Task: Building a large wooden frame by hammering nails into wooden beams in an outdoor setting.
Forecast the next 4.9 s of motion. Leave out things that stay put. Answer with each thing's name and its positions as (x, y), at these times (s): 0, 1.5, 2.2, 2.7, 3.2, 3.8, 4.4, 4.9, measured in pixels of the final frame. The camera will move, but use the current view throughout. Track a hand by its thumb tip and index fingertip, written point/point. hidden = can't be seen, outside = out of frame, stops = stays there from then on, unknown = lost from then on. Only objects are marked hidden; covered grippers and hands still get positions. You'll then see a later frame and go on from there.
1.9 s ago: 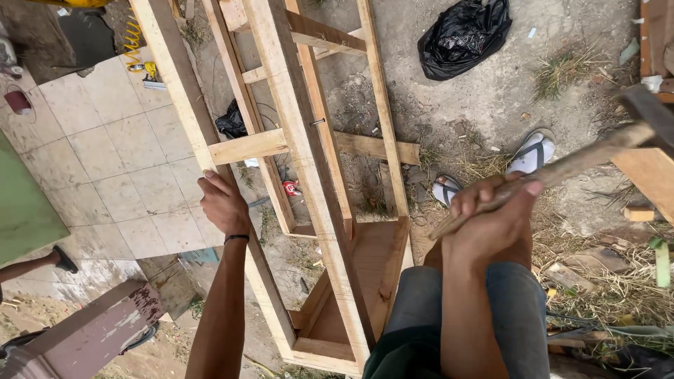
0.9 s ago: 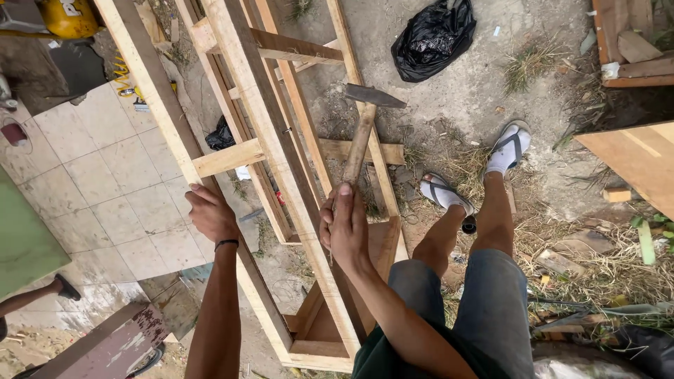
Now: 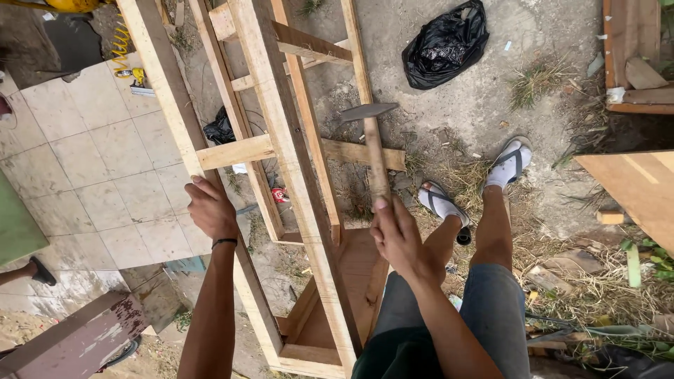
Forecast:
hammer with wooden handle: (377, 163) (409, 183) hidden hidden (631, 202) (485, 203) (416, 218) (427, 206)
single metal nail: hidden hidden hidden hidden (458, 82) (303, 166) (309, 153) (314, 157)
left hand: (196, 176)/(206, 191) (200, 180)/(207, 193) (451, 76)/(449, 75) (454, 74)/(454, 70) (461, 93)/(467, 83) (310, 173)/(312, 163) (306, 155)/(308, 149) (309, 158)/(311, 153)
right hand: (393, 198)/(381, 206) (410, 213)/(400, 229) unknown

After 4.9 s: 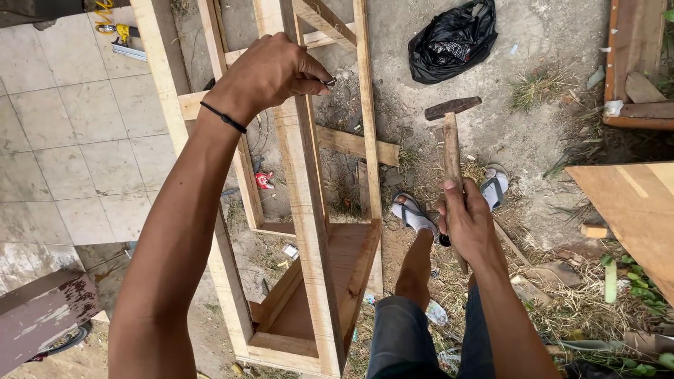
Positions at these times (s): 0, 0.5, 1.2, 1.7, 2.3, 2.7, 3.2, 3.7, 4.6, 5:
hammer with wooden handle: (452, 160) (393, 134) (365, 142) (351, 143) (350, 143) (364, 162) (453, 190) (353, 164) (547, 201) (347, 145)
left hand: (322, 83)/(324, 79) (320, 91)/(329, 85) (318, 95)/(329, 92) (321, 91)/(332, 91) (180, 144)/(200, 158) (187, 142)/(207, 162) (180, 145)/(196, 168) (193, 145)/(200, 165) (191, 146)/(194, 163) (192, 144)/(199, 163)
right hand: (448, 181)/(438, 191) (387, 162)/(368, 170) (347, 171)/(341, 166) (340, 171)/(329, 177) (341, 172)/(330, 168) (351, 188)/(340, 189) (409, 187)/(384, 191) (360, 186)/(343, 192) (487, 190)/(464, 183) (364, 167)/(347, 184)

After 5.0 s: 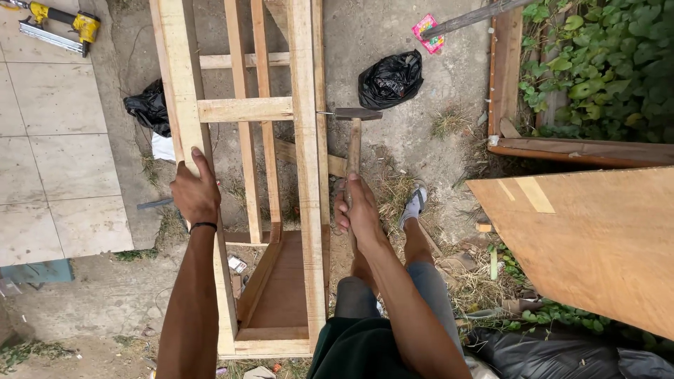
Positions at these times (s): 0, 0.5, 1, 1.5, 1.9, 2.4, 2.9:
hammer with wooden handle: (354, 156) (360, 161) (397, 174) (474, 178) (377, 166) (355, 159) (443, 161)
left hand: (195, 148)/(186, 167) (191, 145)/(183, 165) (192, 149)/(196, 176) (190, 148)/(197, 179) (198, 147)/(200, 175) (194, 148)/(183, 166) (189, 147)/(187, 169)
right hand: (367, 172)/(351, 185) (347, 176)/(331, 189) (377, 183)/(364, 185) (463, 193)/(444, 191) (372, 197)/(351, 206) (350, 179)/(333, 187) (441, 176)/(417, 179)

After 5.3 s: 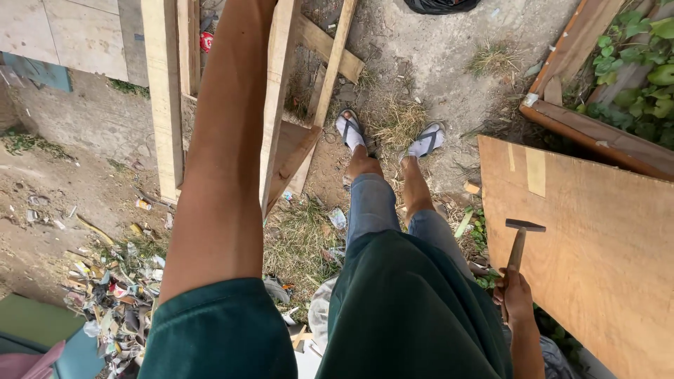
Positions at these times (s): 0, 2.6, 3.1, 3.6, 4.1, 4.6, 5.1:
hammer with wooden handle: (515, 258) hidden hidden (574, 115) (334, 321) (326, 372) (327, 378)
small bunch of metal nails: hidden (454, 1) (422, 73) (377, 197) (335, 313) (374, 322) (372, 327)

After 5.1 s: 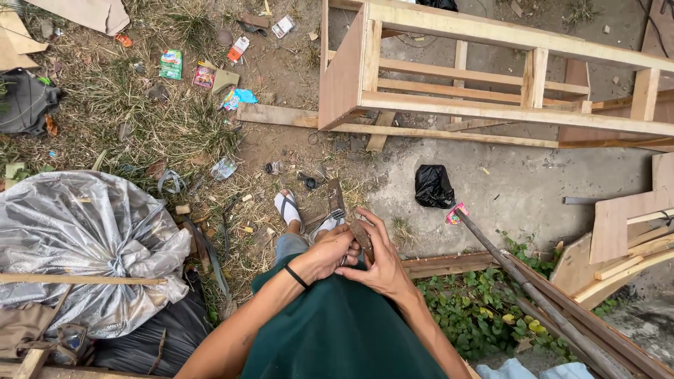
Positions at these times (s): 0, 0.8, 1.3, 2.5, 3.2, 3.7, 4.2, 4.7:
hammer with wooden handle: (352, 223) (332, 214) (317, 182) (280, 3) (247, 46) (314, 129) (355, 109) (347, 115)
small bunch of metal nails: (349, 244) (317, 222) (300, 218) (228, 27) (192, 24) (249, 35) (265, 11) (317, 38)
left hand: (356, 233)/(359, 236) (322, 226)/(331, 222) (298, 216)/(310, 220) (224, 28)/(222, 48) (195, 46)/(206, 51) (252, 51)/(254, 55) (280, 28)/(279, 31) (323, 51)/(324, 48)
right hand: (339, 273)/(355, 217) (320, 248)/(329, 214) (306, 214)/(315, 193) (239, 10)/(272, 9) (210, 39)/(240, 60) (299, 127)/(300, 136) (343, 112)/(353, 120) (336, 118)/(339, 128)

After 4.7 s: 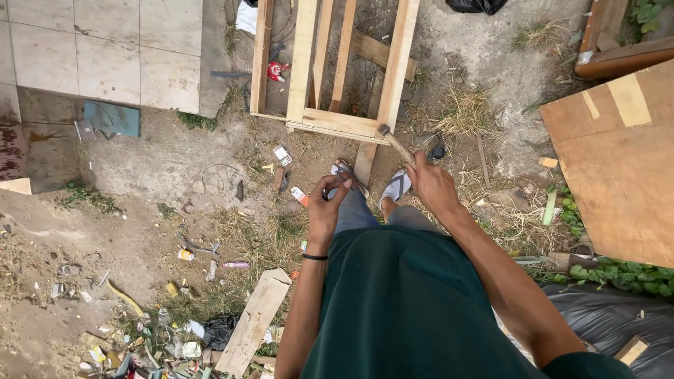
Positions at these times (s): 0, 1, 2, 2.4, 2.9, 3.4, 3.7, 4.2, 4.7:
hammer with wooden handle: (404, 153) (392, 156) (381, 161) (408, 188) (471, 223) (465, 200) (449, 196) (426, 180) (411, 170)
small bunch of metal nails: (334, 187) (300, 128) (369, 110) (366, 116) (371, 118) stops
left hand: (346, 184)/(342, 180) (309, 132)/(309, 118) (378, 115)/(379, 109) (380, 118)/(376, 114) (380, 119)/(377, 115) (379, 124)/(375, 118) stops
right hand: (407, 168)/(418, 164) (383, 170)/(394, 171) (374, 175)/(384, 181) (408, 203)/(418, 200) (464, 235)/(465, 241) (461, 222)/(466, 215) (446, 220)/(455, 205) (418, 199)/(426, 184) (402, 187)/(413, 176)

